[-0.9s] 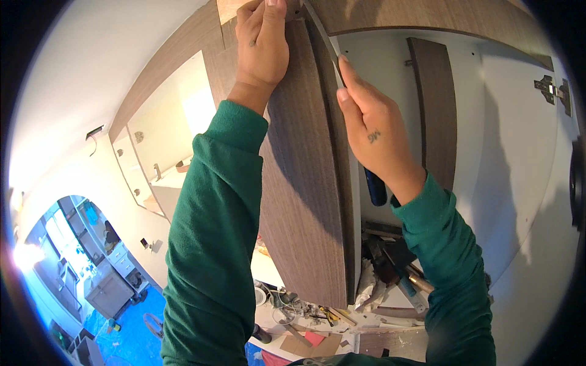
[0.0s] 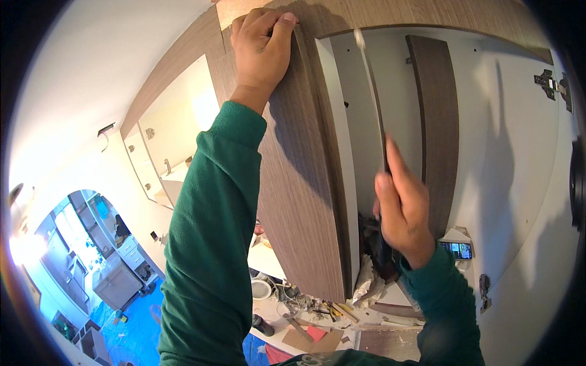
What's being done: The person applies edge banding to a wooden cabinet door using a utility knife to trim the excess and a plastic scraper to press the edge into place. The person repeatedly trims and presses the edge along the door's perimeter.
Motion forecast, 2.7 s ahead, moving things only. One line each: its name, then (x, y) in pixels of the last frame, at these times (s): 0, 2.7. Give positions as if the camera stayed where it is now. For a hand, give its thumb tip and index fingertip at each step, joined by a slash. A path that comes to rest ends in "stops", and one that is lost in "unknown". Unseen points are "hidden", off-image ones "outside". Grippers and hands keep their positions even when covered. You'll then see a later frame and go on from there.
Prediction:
long metal file with dark handle: (383, 151) (425, 276)
left hand: (288, 21)/(291, 21) (336, 107)/(323, 101)
right hand: (381, 180)/(386, 139) (436, 283)/(433, 276)

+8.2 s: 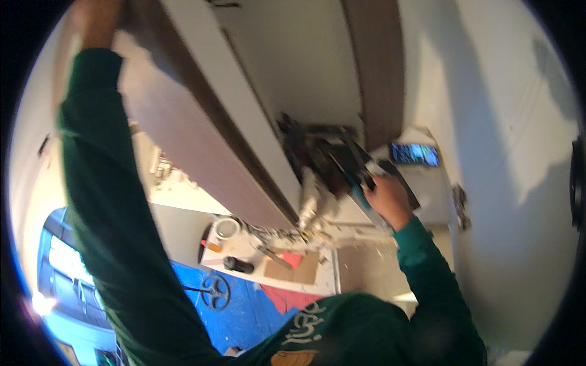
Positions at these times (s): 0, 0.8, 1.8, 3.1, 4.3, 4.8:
long metal file with dark handle: (358, 164) (368, 171) stops
flat steel Maxsell blade: (408, 195) (404, 185) (412, 179) (429, 190) (380, 235) (352, 258)
right hand: (366, 187)/(372, 181) (406, 199)/(417, 187) (413, 188)/(418, 183) (431, 181)/(413, 178) (375, 230)/(376, 226) (353, 238)/(349, 242)

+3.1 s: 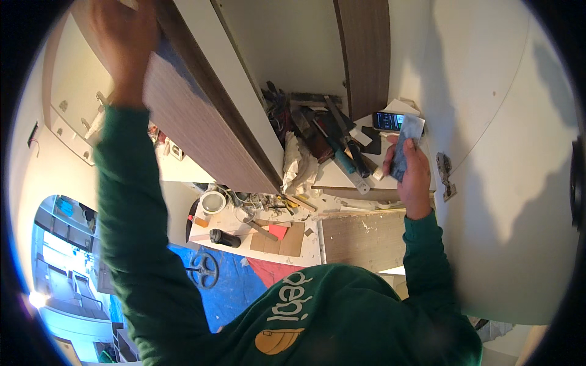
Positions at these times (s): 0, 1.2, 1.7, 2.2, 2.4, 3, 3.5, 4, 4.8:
flat steel Maxsell blade: (406, 148) (358, 195) (331, 222) (303, 234) (274, 228) (259, 292) (262, 295) (264, 298) (266, 307)
right hand: (408, 141)/(389, 139) (352, 191)/(354, 188) (331, 202)/(328, 207) (300, 224)/(302, 226) (310, 200)/(316, 214) (348, 263)/(346, 259) (365, 273)/(368, 271) (329, 253)/(330, 260) (270, 274)/(270, 276)

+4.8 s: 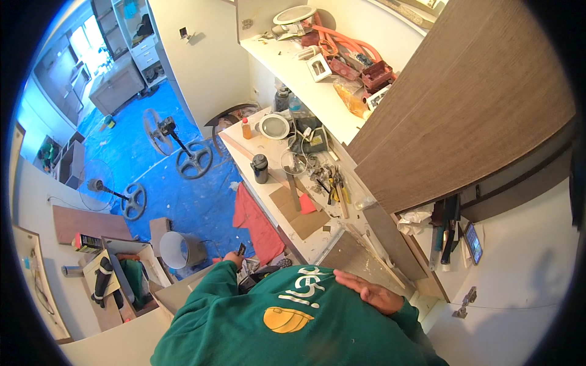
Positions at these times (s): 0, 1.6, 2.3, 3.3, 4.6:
flat steel Maxsell blade: (240, 253) (234, 189) hidden hidden hidden
left hand: (242, 256)/(240, 259) (239, 194)/(236, 192) unknown
right hand: (367, 291)/(338, 278) (554, 153)/(557, 132) (547, 127)/(556, 112) (543, 118)/(553, 106) unknown

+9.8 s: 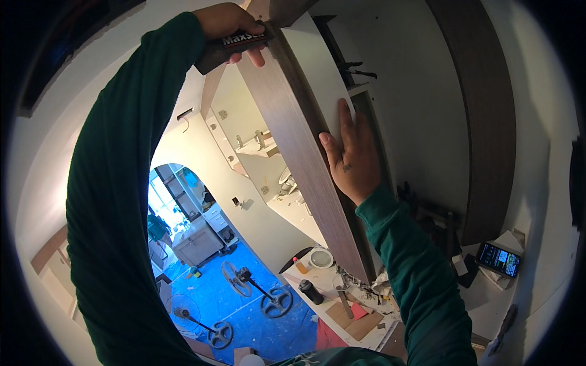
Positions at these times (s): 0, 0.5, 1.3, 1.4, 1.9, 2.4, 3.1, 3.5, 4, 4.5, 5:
flat steel Maxsell blade: (233, 46) (214, 77) (291, 136) (300, 123) (300, 102) (280, 60) (273, 49) (322, 20) (338, 26) outside hidden
left hand: (259, 26)/(257, 41) (235, 45)/(239, 60) (279, 96)/(296, 102) (286, 84)/(304, 93) (286, 64)/(298, 80) (265, 49)/(276, 60) (258, 43)/(268, 50) (271, 21)/(267, 17) (275, 20)/(274, 19) (298, 65)/(296, 61) (253, 17)/outside
right hand: (323, 136)/(345, 101) (321, 137)/(342, 102) (319, 184)/(290, 137) (326, 176)/(298, 122) (304, 136)/(299, 74) (278, 77)/(280, 41) (273, 63)/(277, 32) (325, 29)/(315, 2) (345, 25)/(331, 3) outside (224, 2)/(248, 8)

